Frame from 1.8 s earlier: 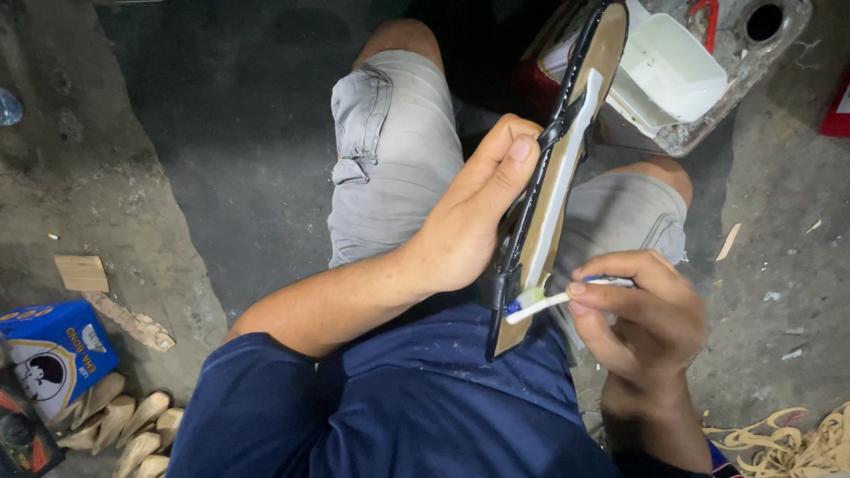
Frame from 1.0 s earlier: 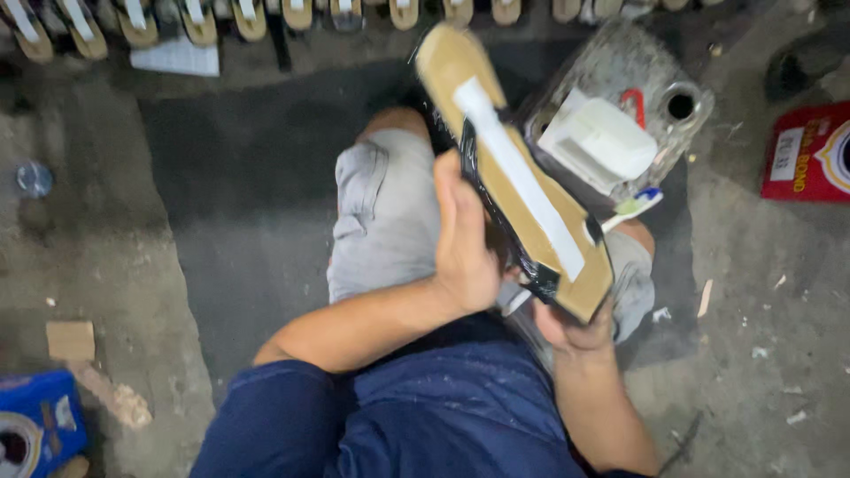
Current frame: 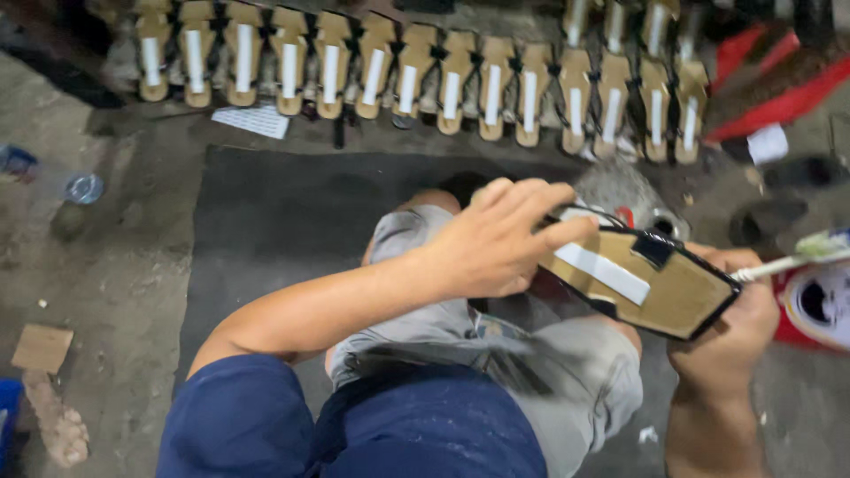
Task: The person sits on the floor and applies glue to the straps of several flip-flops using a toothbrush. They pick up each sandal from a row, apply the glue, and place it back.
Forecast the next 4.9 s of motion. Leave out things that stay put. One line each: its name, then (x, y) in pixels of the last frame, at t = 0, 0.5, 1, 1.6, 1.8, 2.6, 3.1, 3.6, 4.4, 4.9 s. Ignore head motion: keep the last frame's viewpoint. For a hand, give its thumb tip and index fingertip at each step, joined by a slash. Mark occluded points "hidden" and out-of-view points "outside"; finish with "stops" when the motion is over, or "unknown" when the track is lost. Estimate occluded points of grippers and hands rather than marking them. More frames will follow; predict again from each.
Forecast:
white and blue toothbrush: (770, 268) (704, 259) (631, 311) (606, 308) (606, 306) (514, 293) (526, 292) (541, 295) (567, 262) (597, 342)
black flip-flop with tan underside: (624, 272) (465, 84) outside outside outside outside hidden hidden hidden hidden
black flip-flop with tan underside: hidden outside outside outside outside outside outside outside (548, 204) (566, 276)
left hand: (526, 261)/(590, 220) (435, 151)/(397, 79) outside outside outside (468, 250)/(477, 235) (480, 220)/(483, 199) outside (498, 265)/(503, 252) (512, 252)/(521, 229)
right hand: (672, 280)/(699, 278) (624, 268)/(652, 270) (583, 303)/(602, 301) (566, 302)/(581, 303) (566, 303)/(580, 301) (497, 297)/(499, 302) (509, 293)/(511, 300) (515, 293)/(515, 298) (529, 274)/(536, 254) (527, 355)/(562, 346)

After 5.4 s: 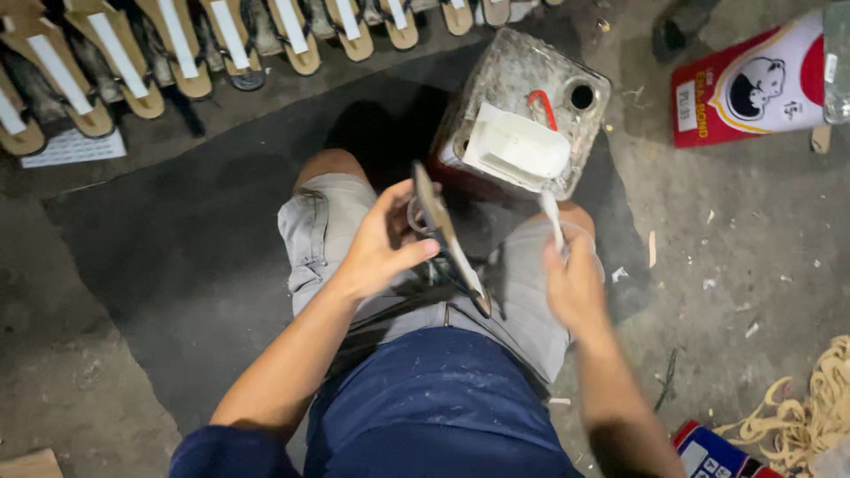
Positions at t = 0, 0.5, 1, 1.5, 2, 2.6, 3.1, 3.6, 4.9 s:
white and blue toothbrush: (556, 228) (551, 167) (533, 255) (521, 269) (518, 283) (517, 295) (522, 290) (532, 298) (534, 302)
black flip-flop with tan underside: (448, 239) (432, 241) (466, 214) (474, 216) (472, 225) (479, 229) (490, 270) (484, 275) (478, 309)
left hand: (434, 250)/(424, 188) (434, 266)/(396, 204) (466, 274)/(449, 241) (478, 279)/(472, 259) (477, 285)/(472, 262) (480, 295)/(474, 262) (481, 323)/(478, 255) (484, 336)/(473, 239) (467, 341)/(484, 236)
right hand: (544, 250)/(558, 235) (561, 173)/(558, 165) (545, 268)/(545, 250) (523, 277)/(529, 265) (521, 290)/(527, 278) (520, 301)/(525, 290) (523, 295)/(531, 281) (528, 300)/(539, 288) (536, 298)/(543, 286)

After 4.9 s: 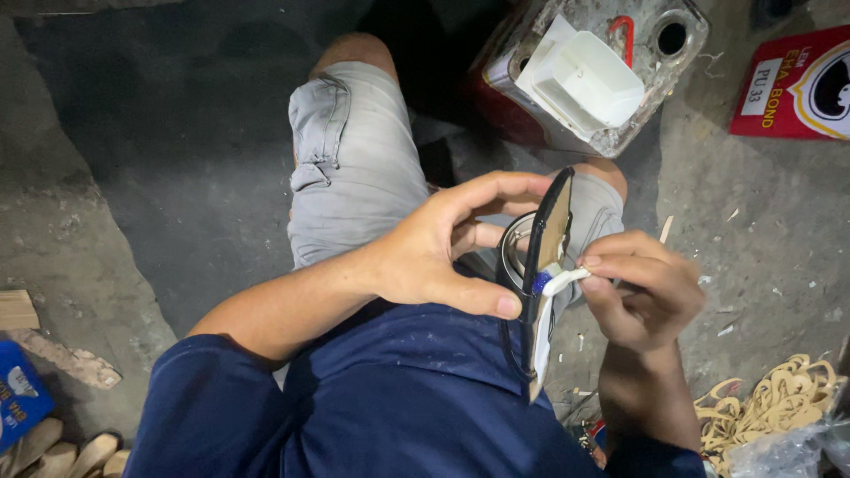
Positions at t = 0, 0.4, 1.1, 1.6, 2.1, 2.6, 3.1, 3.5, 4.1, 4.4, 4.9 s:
white and blue toothbrush: (582, 274) (593, 268) (582, 274) (597, 282) (588, 292) (589, 280) (579, 277) (631, 243) (632, 133) (615, 82) (617, 197)
black flip-flop with tan underside: (542, 281) (546, 282) (547, 278) (539, 259) (538, 258) (544, 222) (515, 237) (537, 125) (478, 141) (477, 148) (529, 173)
left hand: (509, 310)/(549, 188) (512, 309)/(554, 190) (508, 278)/(541, 166) (509, 268)/(526, 152) (502, 263)/(521, 153) (515, 295)/(520, 160) (460, 219)/(505, 128) (460, 135)/(483, 94) (455, 165)/(472, 148) (448, 161)/(471, 160) (484, 197)/(508, 195)
right hand: (584, 270)/(597, 259) (598, 264)/(608, 252) (589, 270)/(600, 261) (609, 279)/(612, 271) (604, 287)/(610, 277) (602, 281)/(608, 267) (592, 277)/(594, 257) (548, 265)/(552, 234) (632, 146)/(640, 137) (622, 87)/(624, 82) (620, 206)/(628, 190)

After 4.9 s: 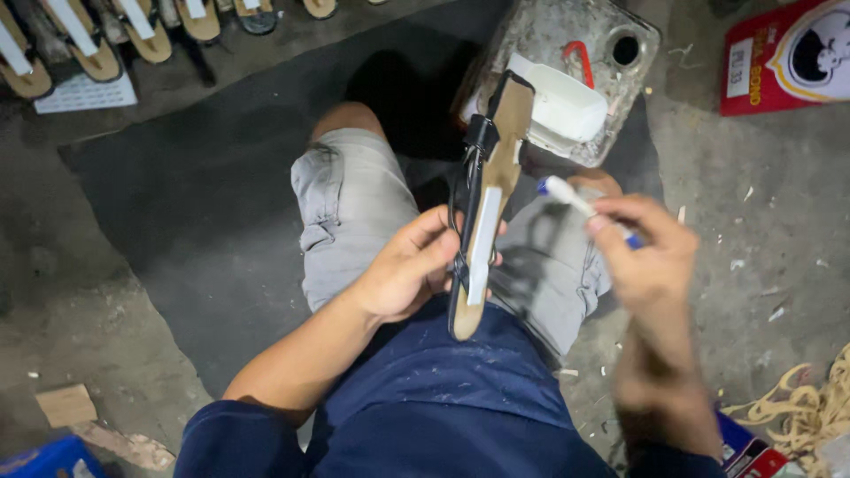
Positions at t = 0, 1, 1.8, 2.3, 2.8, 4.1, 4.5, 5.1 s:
white and blue toothbrush: (588, 210) (542, 260) (532, 275) (542, 294) (553, 287) (546, 292) (547, 295) (536, 363)
black flip-flop with tan underside: (489, 206) (507, 204) (487, 197) (476, 195) (493, 203) (469, 198) (474, 205) (451, 189)
left hand: (450, 235)/(476, 228) (471, 262)/(483, 258) (466, 247)/(475, 241) (465, 245)/(472, 239) (478, 261)/(488, 249) (467, 255)/(468, 253) (465, 251)/(472, 248) (431, 205)/(459, 194)
right hand: (593, 218)/(598, 201) (544, 262)/(555, 253) (534, 277)/(546, 266) (549, 297)/(557, 285) (564, 291)/(569, 281) (551, 294)/(558, 284) (548, 301)/(556, 288) (503, 303)/(537, 288)

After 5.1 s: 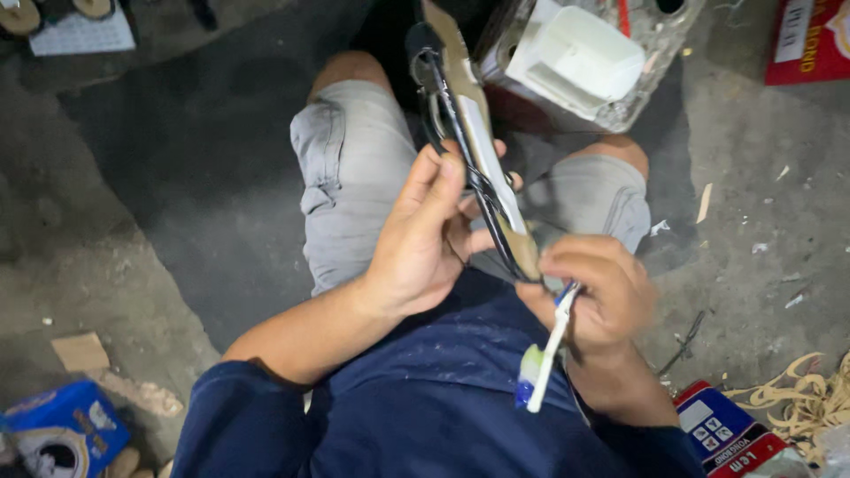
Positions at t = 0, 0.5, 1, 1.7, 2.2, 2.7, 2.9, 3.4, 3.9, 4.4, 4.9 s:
white and blue toothbrush: (554, 340) (658, 237) (625, 75) (602, 190) (546, 243) (550, 266) (559, 254) (558, 251) (591, 156) (581, 175) (580, 191)
black flip-flop with tan underside: (471, 146) (554, 147) (491, 149) (478, 153) (494, 177) (492, 170) (500, 181) (508, 184) (481, 222) (487, 236) (479, 236)
left hand: (448, 164)/(479, 152) (530, 190)/(518, 155) (496, 184)/(460, 139) (470, 180)/(462, 204) (489, 192)/(480, 232) (492, 196)/(480, 205) (492, 207)/(481, 205) (497, 216)/(484, 169) (463, 225)/(496, 149) (473, 230)/(516, 147) (466, 227)/(521, 139)
right hand: (521, 275)/(560, 261) (594, 198)/(624, 190) (628, 84)/(632, 71) (606, 204)/(608, 185) (552, 247)/(558, 234) (553, 268)/(560, 257) (557, 256)/(565, 247) (558, 250)/(567, 237) (589, 168)/(605, 149) (595, 182)/(605, 172) (596, 188)/(604, 181)

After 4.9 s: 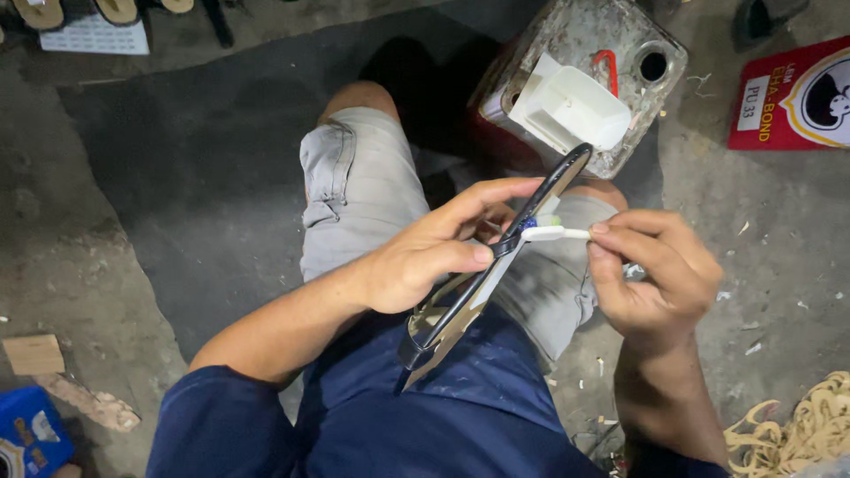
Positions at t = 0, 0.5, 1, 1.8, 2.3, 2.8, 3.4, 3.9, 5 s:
white and blue toothbrush: (582, 234) (593, 271) (595, 108) (572, 228) (562, 246) (563, 235) (559, 252) (525, 303) (532, 304)
black flip-flop with tan underside: (494, 268) (487, 280) (459, 248) (495, 263) (499, 266) (500, 271) (507, 260) (497, 220) (501, 210)
left hand: (485, 259)/(535, 185) (487, 260)/(534, 203) (457, 204)/(473, 212) (489, 235)/(497, 247) (491, 231)/(504, 242) (490, 230)/(506, 235) (492, 236)/(504, 243) (482, 220)/(485, 225) (485, 216)/(486, 227)
right hand: (596, 232)/(604, 227) (645, 273)/(639, 255) (610, 121)/(613, 114) (579, 237)/(586, 225) (572, 250)/(577, 240) (574, 240)/(584, 235) (564, 256)/(576, 247) (534, 306)/(541, 295) (543, 299)/(549, 290)

